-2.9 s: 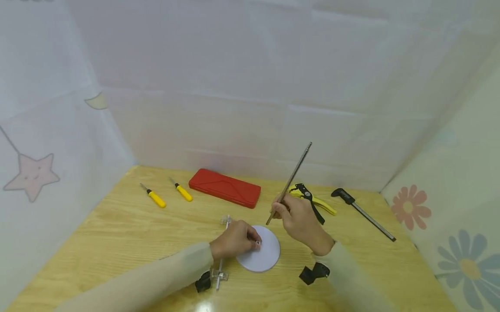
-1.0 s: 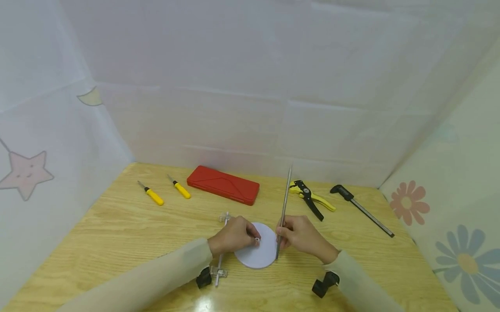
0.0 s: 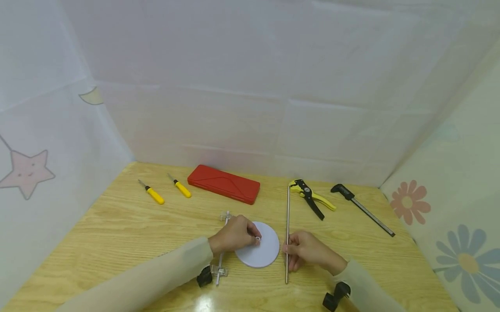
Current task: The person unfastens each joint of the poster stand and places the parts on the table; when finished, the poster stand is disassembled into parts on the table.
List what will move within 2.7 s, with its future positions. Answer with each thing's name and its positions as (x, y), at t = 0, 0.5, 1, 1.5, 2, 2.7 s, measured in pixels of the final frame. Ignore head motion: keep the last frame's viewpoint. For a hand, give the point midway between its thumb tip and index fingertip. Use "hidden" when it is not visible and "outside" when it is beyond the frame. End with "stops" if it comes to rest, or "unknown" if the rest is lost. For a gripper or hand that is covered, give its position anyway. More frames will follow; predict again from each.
thin metal rod: (287, 233) (287, 241) (285, 244) (282, 247) stops

